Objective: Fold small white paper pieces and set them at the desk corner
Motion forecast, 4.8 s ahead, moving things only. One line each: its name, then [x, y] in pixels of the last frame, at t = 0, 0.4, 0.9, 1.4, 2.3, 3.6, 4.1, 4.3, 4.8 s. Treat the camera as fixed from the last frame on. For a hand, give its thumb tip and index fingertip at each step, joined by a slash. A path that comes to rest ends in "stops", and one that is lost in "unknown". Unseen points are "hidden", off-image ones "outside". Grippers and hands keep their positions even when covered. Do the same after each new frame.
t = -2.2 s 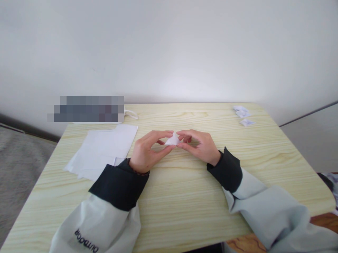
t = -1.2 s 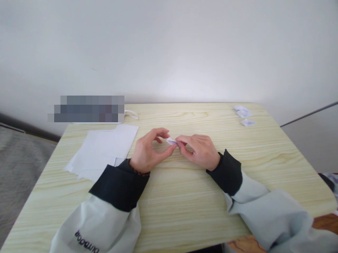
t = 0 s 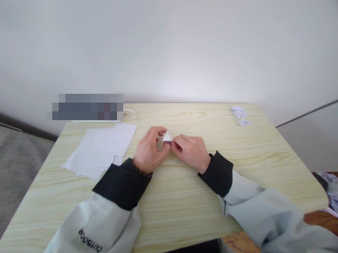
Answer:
small folded white paper: [167, 138] [167, 137] [167, 141] [169, 139] [167, 139] [172, 143] [172, 143] [172, 143] [173, 140]
left hand: [165, 142]/[168, 132] [165, 140]/[168, 131] [166, 143]/[167, 135] [167, 142]/[168, 132] [166, 135]/[170, 134] [173, 137]/[172, 135] [173, 139]/[174, 140] [173, 139]/[173, 140] [173, 137]/[170, 138]
right hand: [173, 142]/[176, 147] [173, 143]/[175, 149] [174, 142]/[176, 147] [173, 141]/[174, 144] [177, 142]/[168, 138] [171, 148]/[173, 146] [170, 146]/[176, 151] stops

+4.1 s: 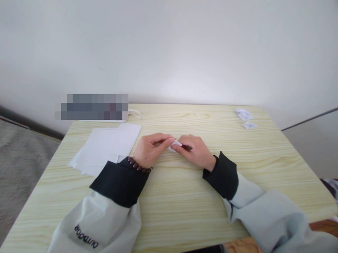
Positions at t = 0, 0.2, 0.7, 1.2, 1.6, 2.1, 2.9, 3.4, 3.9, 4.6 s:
left hand: [175, 140]/[176, 141] [176, 140]/[176, 141] [175, 138]/[173, 139] [177, 141]/[175, 138] [175, 140]/[173, 138] [177, 142]/[175, 141] [175, 140]/[173, 139] [177, 143]/[175, 141] [178, 148]/[176, 144] [177, 142]/[177, 147]
right hand: [172, 147]/[179, 152] [172, 146]/[179, 152] [174, 144]/[180, 152] [173, 148]/[181, 153] [175, 152]/[177, 155] [175, 152]/[179, 156] [177, 147]/[178, 154] [178, 143]/[186, 152] [177, 144]/[183, 154] [179, 142]/[186, 152]

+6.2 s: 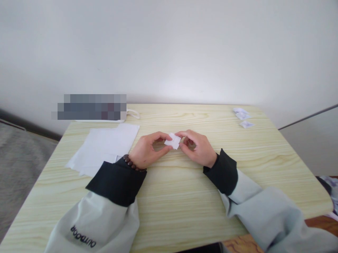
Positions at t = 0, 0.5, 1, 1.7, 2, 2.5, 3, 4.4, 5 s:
small folded white paper: [173, 141] [173, 141] [172, 143] [173, 144] [172, 144] [172, 145] [172, 144] [172, 140] [172, 150]
left hand: [173, 147]/[171, 141] [171, 143]/[173, 141] [169, 143]/[171, 143] [169, 143]/[168, 144] [169, 143]/[167, 143] [168, 142]/[169, 141] [168, 142]/[167, 138] [170, 140]/[171, 141] [173, 145]/[172, 146]
right hand: [181, 145]/[175, 137] [180, 143]/[173, 140] [177, 143]/[174, 144] [177, 140]/[177, 141] [176, 141]/[177, 142] [175, 139]/[179, 142] [178, 140]/[177, 138] [179, 140]/[180, 144] [175, 146]/[176, 150]

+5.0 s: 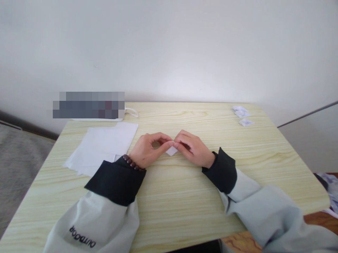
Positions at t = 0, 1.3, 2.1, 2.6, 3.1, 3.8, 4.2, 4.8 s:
small folded white paper: [172, 149] [170, 147] [173, 145] [173, 146] [171, 146] [169, 140] [171, 141] [173, 138]
left hand: [173, 143]/[172, 145] [171, 144]/[166, 152] [174, 143]/[170, 152] [173, 142]/[170, 151] [174, 149]/[172, 151] [172, 144]/[170, 145] [172, 143]/[169, 146] [172, 140]/[171, 138]
right hand: [175, 144]/[176, 149] [176, 145]/[183, 155] [178, 145]/[183, 153] [177, 145]/[184, 154] [177, 146]/[179, 152] [176, 146]/[178, 149] [177, 144]/[180, 147] [176, 142]/[177, 139]

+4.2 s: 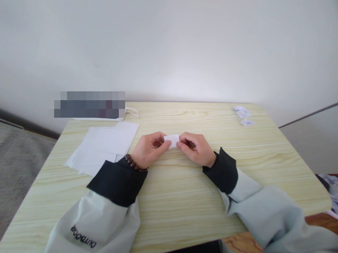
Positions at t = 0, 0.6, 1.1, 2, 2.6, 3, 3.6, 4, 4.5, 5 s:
left hand: [173, 143]/[170, 146] [173, 140]/[172, 138] [168, 140]/[171, 138] [167, 140]/[168, 141] [169, 141]/[169, 140] [169, 142]/[169, 140] [170, 142]/[170, 141] [169, 141]/[169, 142] [167, 141]/[169, 143] [169, 142]/[171, 138]
right hand: [178, 144]/[181, 147] [177, 142]/[177, 139] [179, 137]/[174, 137] [176, 142]/[173, 141] [175, 139]/[178, 143] [175, 138]/[178, 143] [174, 138]/[177, 140] [174, 138]/[178, 140] [175, 139]/[176, 140] [176, 140]/[175, 139]

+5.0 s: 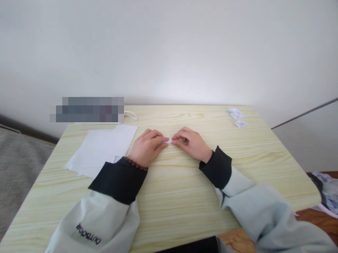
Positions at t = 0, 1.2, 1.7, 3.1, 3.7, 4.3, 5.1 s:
left hand: [167, 143]/[169, 140] [170, 145]/[171, 144] [169, 146]/[170, 144] [171, 147]/[172, 148] [172, 148]/[171, 148] [170, 143]/[171, 144] [171, 140]/[168, 138]
right hand: [173, 142]/[173, 141] [177, 146]/[175, 145] [178, 144]/[175, 143] [177, 148]/[175, 149] [176, 149]/[173, 149] [179, 147]/[173, 147] [179, 143]/[174, 142]

